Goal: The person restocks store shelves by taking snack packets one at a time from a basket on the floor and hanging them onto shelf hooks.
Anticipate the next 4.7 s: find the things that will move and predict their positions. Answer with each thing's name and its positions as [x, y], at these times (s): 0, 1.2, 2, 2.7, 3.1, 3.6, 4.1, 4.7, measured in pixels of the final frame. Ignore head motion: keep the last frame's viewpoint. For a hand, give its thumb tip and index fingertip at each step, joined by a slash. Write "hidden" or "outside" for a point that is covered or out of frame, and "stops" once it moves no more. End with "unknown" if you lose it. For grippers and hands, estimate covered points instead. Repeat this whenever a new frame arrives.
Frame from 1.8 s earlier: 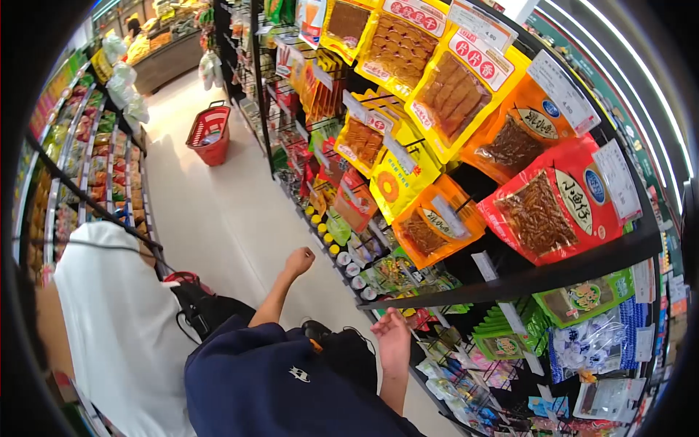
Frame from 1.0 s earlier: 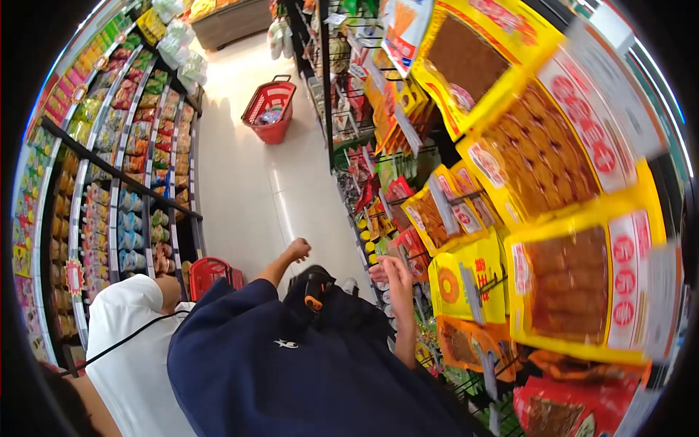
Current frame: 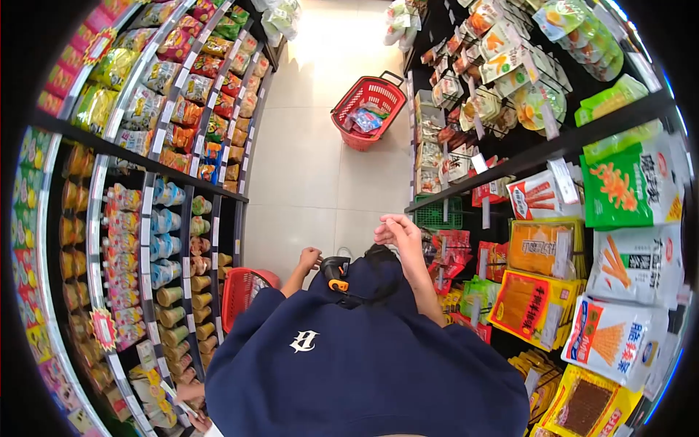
blue and silver candy bag: [365, 120] [365, 120] [365, 120] [367, 121] [368, 119] [368, 107] [361, 109] [378, 85]
left hand: [319, 252]/[321, 252] [333, 115]/[332, 119] [359, 118]/[357, 122] [362, 118]/[360, 122] [359, 119]/[358, 121] [360, 102]/[363, 104] [362, 99]/[361, 100] [374, 75]/[374, 76]
right hand: [391, 220]/[383, 220] [399, 101]/[393, 103] [347, 114]/[342, 113] [347, 121]/[342, 118] unknown

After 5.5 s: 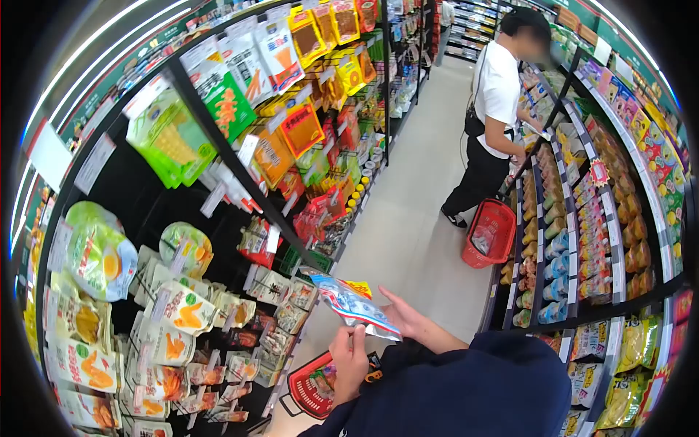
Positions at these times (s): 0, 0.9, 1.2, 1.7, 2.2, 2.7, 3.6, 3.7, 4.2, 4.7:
blue and silver candy bag: [353, 305] [440, 184] [423, 162] [419, 111] [421, 67] [440, 56] [451, 47] [455, 45] [461, 43] [452, 41]
left hand: [358, 328]/[358, 334] [401, 242]/[400, 250] [405, 220]/[400, 230] [395, 156]/[391, 168] [401, 115]/[399, 124] [408, 83]/[406, 87] [446, 44]/[446, 47] [450, 41]/[450, 45] [457, 39]/[457, 42] [448, 38]/[448, 41]
right hand: [381, 289]/[361, 307] [464, 178]/[460, 176] [442, 152]/[438, 154] [433, 105]/[434, 108] [431, 61]/[434, 65] [448, 53]/[451, 56] [456, 42]/[458, 46] [460, 42]/[462, 45] [468, 42]/[468, 44] [464, 38]/[463, 41]

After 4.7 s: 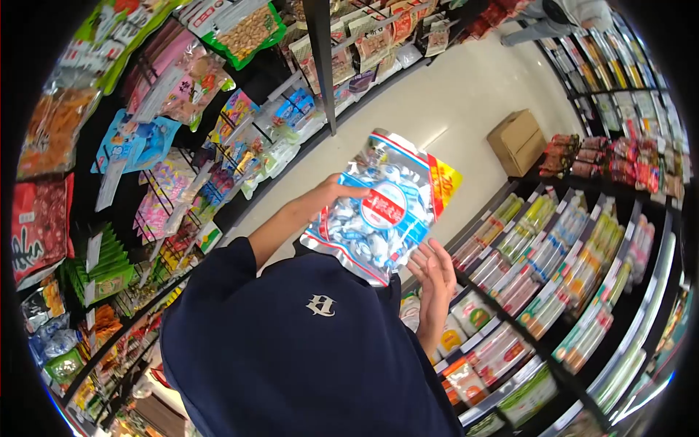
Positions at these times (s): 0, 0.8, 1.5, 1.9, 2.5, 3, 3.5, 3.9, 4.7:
blue and silver candy bag: [380, 208] [297, 137] [285, 129] [290, 118] [293, 113] [290, 113] [277, 95] [267, 86] [267, 86]
left hand: [369, 190]/[375, 184] [294, 138]/[286, 133] [281, 134]/[275, 131] [279, 123]/[274, 121] [280, 115]/[270, 118] [277, 117]/[274, 117] [268, 107]/[263, 105] [278, 123]/[272, 125] [283, 102]/[288, 102]
right hand: [431, 258]/[431, 242] [492, 159]/[479, 153] [479, 156]/[466, 153] [471, 162]/[459, 158] [466, 163]/[454, 160] [459, 164]/[447, 162] [454, 172]/[442, 171] [441, 189]/[429, 189] [452, 207]/[442, 206]

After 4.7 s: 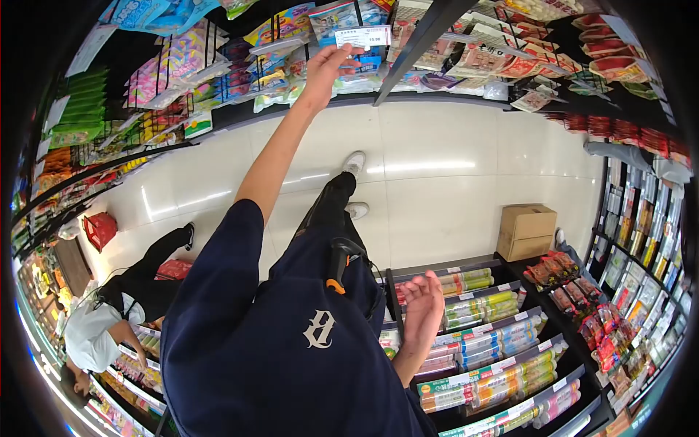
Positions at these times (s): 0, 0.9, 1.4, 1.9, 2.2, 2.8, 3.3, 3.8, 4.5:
left hand: [348, 47]/[354, 50] [307, 187]/[306, 188] [269, 265]/[269, 266] [257, 260]/[259, 260] [250, 276]/[251, 274] [214, 275]/[215, 270] [187, 268]/[192, 265] [160, 265]/[163, 261] [126, 274]/[129, 271]
right hand: [437, 283]/[428, 272] [441, 305]/[436, 290] [443, 303]/[439, 288] [347, 307]/[344, 288] [189, 303]/[187, 286] [120, 271]/[124, 268] [85, 214]/[88, 214] [63, 235]/[65, 234] [58, 249]/[60, 250]

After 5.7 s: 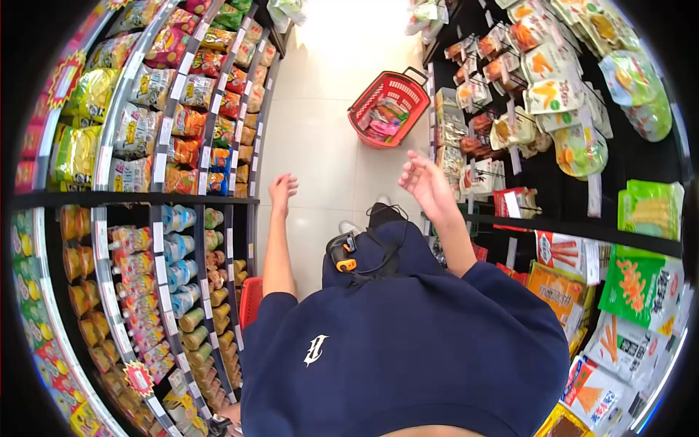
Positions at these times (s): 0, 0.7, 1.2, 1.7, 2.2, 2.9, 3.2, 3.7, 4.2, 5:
green and white peanut packet: [392, 108] [392, 108] [392, 108] [392, 108] [392, 108] [395, 105] [397, 104] [399, 102] [402, 106] [369, 65]
left hand: [287, 176]/[290, 174] [274, 159]/[277, 158] [339, 80]/[338, 85] [376, 87]/[371, 90] [381, 107]/[378, 108] [383, 117]/[384, 117] [384, 118]/[385, 117] [393, 101]/[393, 102] [389, 100]/[391, 104] [360, 58]/[361, 60]
right hand: [418, 160]/[409, 155] [445, 80]/[439, 77] [451, 112]/[449, 112] [376, 107]/[373, 107] [362, 130]/[358, 129] [363, 127]/[359, 128] [364, 128]/[360, 128] [364, 128]/[360, 128] [365, 128]/[361, 128] [393, 73]/[390, 72]

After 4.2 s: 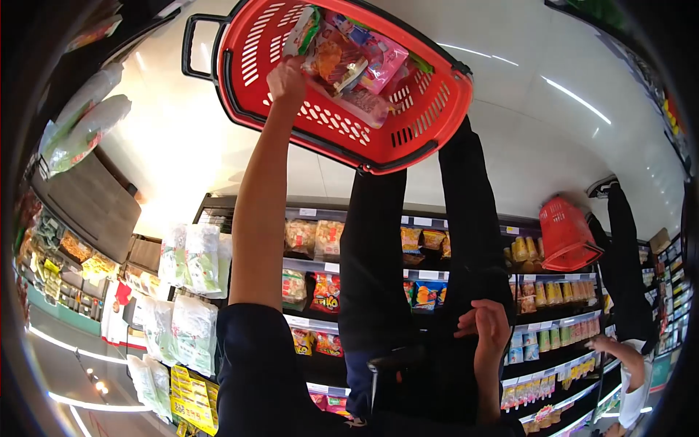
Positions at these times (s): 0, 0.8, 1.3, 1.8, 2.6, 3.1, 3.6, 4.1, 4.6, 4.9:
green and white peanut packet: [304, 33] [273, 316] [254, 285] [285, 283] [285, 309] outside outside outside outside outside
left hand: [298, 69]/[304, 59] [269, 287]/[272, 283] [240, 262]/[246, 257] [270, 246]/[278, 238] [289, 286]/[295, 277] outside/[502, 430] outside outside outside outside
right hand: [483, 310]/[475, 303] outside/[376, 436] outside outside outside outside outside outside outside outside

